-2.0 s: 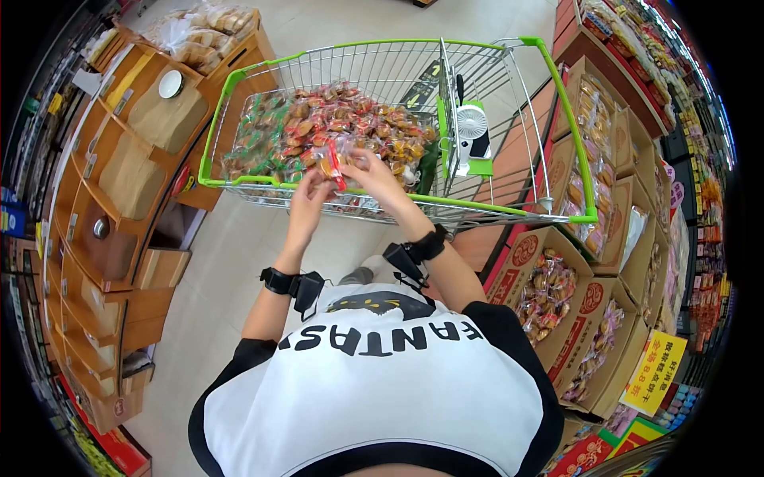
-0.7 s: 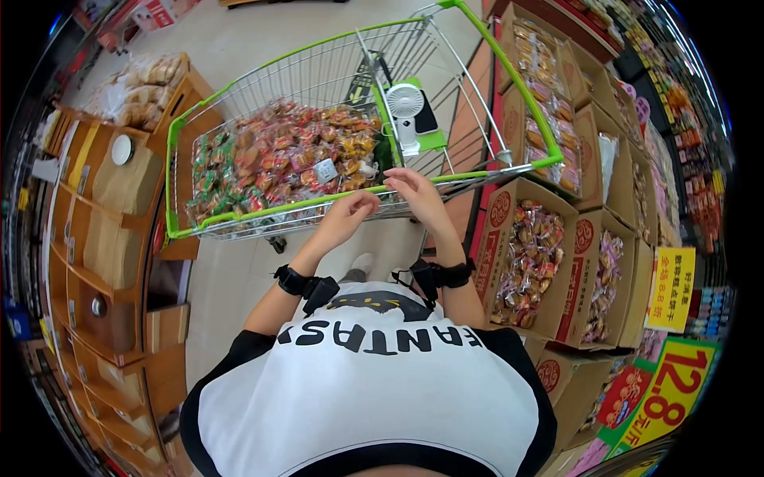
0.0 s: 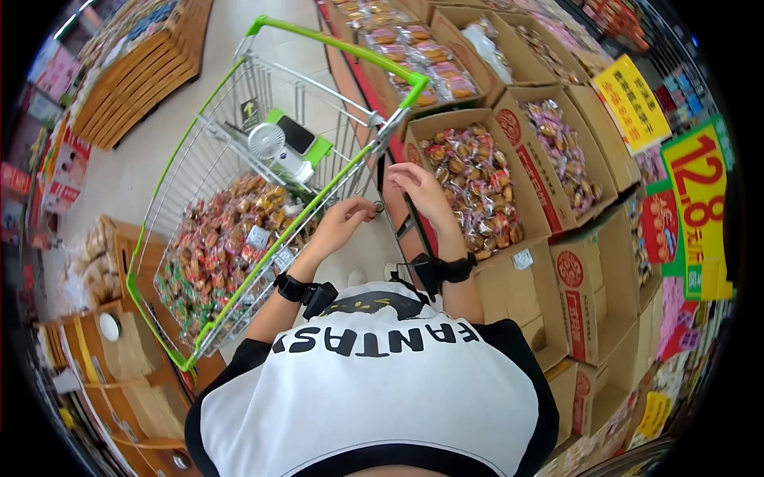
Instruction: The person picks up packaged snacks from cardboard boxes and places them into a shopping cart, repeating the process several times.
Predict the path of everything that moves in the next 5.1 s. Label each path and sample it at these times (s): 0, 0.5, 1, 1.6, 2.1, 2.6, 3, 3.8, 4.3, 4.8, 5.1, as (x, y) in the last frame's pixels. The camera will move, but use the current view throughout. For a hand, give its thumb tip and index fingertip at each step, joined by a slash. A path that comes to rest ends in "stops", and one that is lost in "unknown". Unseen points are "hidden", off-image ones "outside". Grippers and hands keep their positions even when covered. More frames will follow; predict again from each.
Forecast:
red-trimmed wrapped pastry: hidden hidden hidden hidden hidden (486, 156) (486, 127) (437, 130) (353, 144) (275, 202) (240, 244)
red-trimmed wrapped pastry: hidden hidden hidden hidden (500, 159) (502, 159) (498, 145) (459, 154) (390, 156) (303, 198) (261, 231)
left hand: (364, 210)/(373, 205) (428, 184)/(434, 183) (458, 171)/(462, 173) (476, 161)/(477, 155) (485, 155)/(486, 155) (479, 158)/(484, 159) (476, 137)/(482, 135) (418, 156)/(435, 147) (337, 172)/(351, 160) (269, 232)/(278, 222) (238, 274)/(243, 263)
right hand: (396, 174)/(390, 166) (471, 170)/(467, 164) (504, 173)/(506, 173) (494, 168)/(499, 164) (485, 165)/(494, 158) (489, 166)/(504, 158) (501, 156)/(501, 154) (486, 146)/(459, 130) (402, 152)/(391, 144) (310, 185)/(299, 184) (260, 208)/(249, 222)

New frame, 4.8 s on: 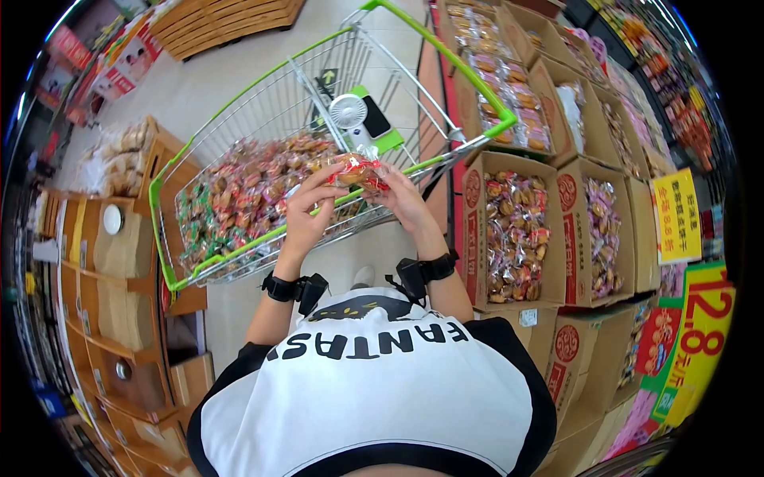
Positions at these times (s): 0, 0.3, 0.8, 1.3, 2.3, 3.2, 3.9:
red-trimmed wrapped pastry: (350, 169) (296, 194) (270, 215) (230, 222) hidden hidden hidden
red-trimmed wrapped pastry: (371, 178) (318, 191) (281, 207) (238, 220) hidden hidden hidden
left hand: (331, 194)/(344, 189) (281, 220)/(291, 212) (261, 250)/(270, 242) (221, 231)/(214, 219) (239, 222)/(243, 216) (399, 187)/(405, 185) (471, 212)/(477, 214)
right hand: (383, 168)/(371, 163) (328, 169)/(310, 177) (279, 205)/(277, 205) (234, 213)/(238, 203) (299, 191)/(294, 188) (414, 187)/(409, 180) (500, 215)/(498, 209)

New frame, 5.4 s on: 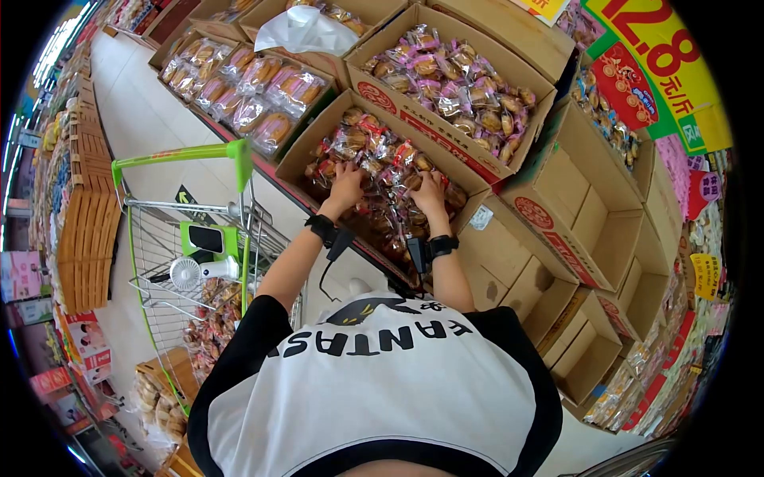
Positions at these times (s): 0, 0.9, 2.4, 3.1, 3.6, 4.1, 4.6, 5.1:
red-trimmed wrapped pastry: hidden (353, 182) (229, 316) (222, 360) (206, 379) (213, 388) (224, 387) (204, 408)
red-trimmed wrapped pastry: hidden (403, 191) (266, 279) (205, 323) (212, 342) (217, 368) (227, 379) (201, 401)
left hand: (359, 186)/(364, 173) (351, 186)/(349, 175) (240, 320)/(236, 320) (229, 370)/(218, 360) (224, 380)/(196, 377) (232, 388)/(196, 388) (230, 390)/(209, 389) (207, 416)/(200, 410)
right hand: (409, 189)/(422, 169) (398, 194)/(409, 184) (276, 278)/(261, 273) (225, 329)/(196, 311) (208, 332)/(202, 332) (209, 367)/(201, 357) (219, 379)/(209, 360) (206, 410)/(186, 389)

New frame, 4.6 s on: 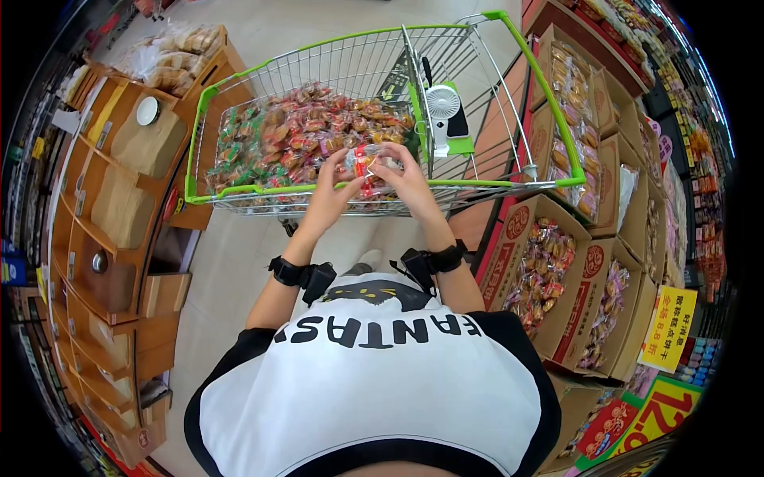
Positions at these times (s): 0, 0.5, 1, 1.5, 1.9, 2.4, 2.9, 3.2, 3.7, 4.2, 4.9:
red-trimmed wrapped pastry: (357, 167) (295, 131) hidden hidden hidden hidden hidden hidden hidden hidden hidden
red-trimmed wrapped pastry: (375, 174) (308, 127) hidden hidden hidden hidden hidden hidden hidden hidden hidden
left hand: (365, 180)/(348, 145) (283, 136)/(279, 122) (294, 164)/(295, 159) (387, 182)/(388, 179) (446, 195)/(447, 194) (500, 232)/(504, 230) (532, 265)/(535, 265) (532, 284)/(535, 282) (522, 296)/(524, 294) (511, 311)/(508, 308) (516, 312)/(514, 314)
right hand: (376, 163)/(384, 144) (305, 137)/(319, 103) (358, 162)/(354, 156) (416, 172)/(413, 164) (479, 192)/(482, 189) (533, 239)/(536, 236) (568, 292)/(570, 291) (558, 300)/(557, 302) (523, 306)/(523, 304) (520, 306)/(520, 307) (561, 309)/(561, 317)

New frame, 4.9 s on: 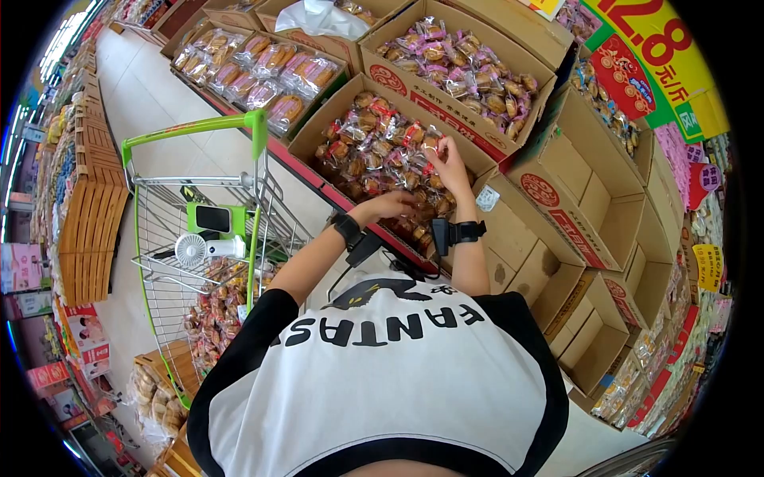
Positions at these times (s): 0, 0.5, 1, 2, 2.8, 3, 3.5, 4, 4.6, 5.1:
red-trimmed wrapped pastry: (433, 144) (436, 144) (435, 150) (367, 159) (315, 208) (296, 228) (253, 277) (231, 327) (226, 383) hidden
red-trimmed wrapped pastry: hidden hidden (404, 178) (347, 170) (298, 214) (278, 237) (244, 296) (231, 344) (228, 395) hidden
left hand: (415, 208)/(421, 204) (413, 215)/(418, 213) (402, 191)/(410, 175) (348, 212)/(352, 181) (289, 218)/(272, 209) (268, 244)/(250, 228) (248, 299)/(246, 305) (235, 350)/(237, 351) (229, 398)/(235, 401) (235, 398)/(233, 393)
right hand: (428, 148)/(441, 148) (430, 150)/(442, 132) (432, 150)/(436, 134) (382, 143)/(368, 138) (317, 214)/(306, 198) (298, 218)/(287, 213) (245, 289)/(231, 267) (229, 344)/(212, 312) (227, 392)/(216, 376) (231, 385)/(225, 375)

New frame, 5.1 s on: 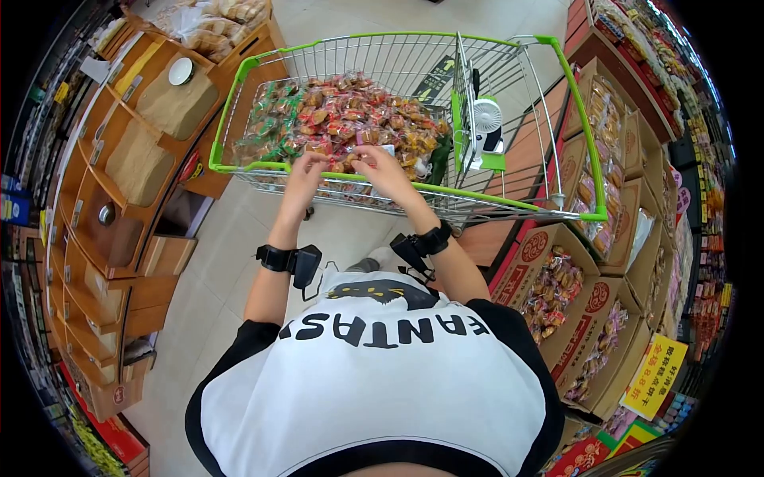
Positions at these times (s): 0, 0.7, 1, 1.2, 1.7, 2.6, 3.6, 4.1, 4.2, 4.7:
left hand: (324, 161)/(328, 157) (412, 188)/(416, 188) (439, 194)/(443, 195) (464, 204)/(467, 204) (507, 238)/(508, 241) (542, 321)/(540, 322) (485, 343)/(498, 347) (482, 335)/(489, 333) (483, 336)/(488, 335) (528, 335)/(520, 333)
right hand: (353, 161)/(356, 149) (419, 192)/(416, 190) (449, 198)/(445, 197) (471, 208)/(466, 207) (509, 243)/(504, 241) (548, 331)/(541, 338) (501, 343)/(503, 343) (503, 350)/(504, 349) (504, 348)/(505, 348) (517, 345)/(518, 345)

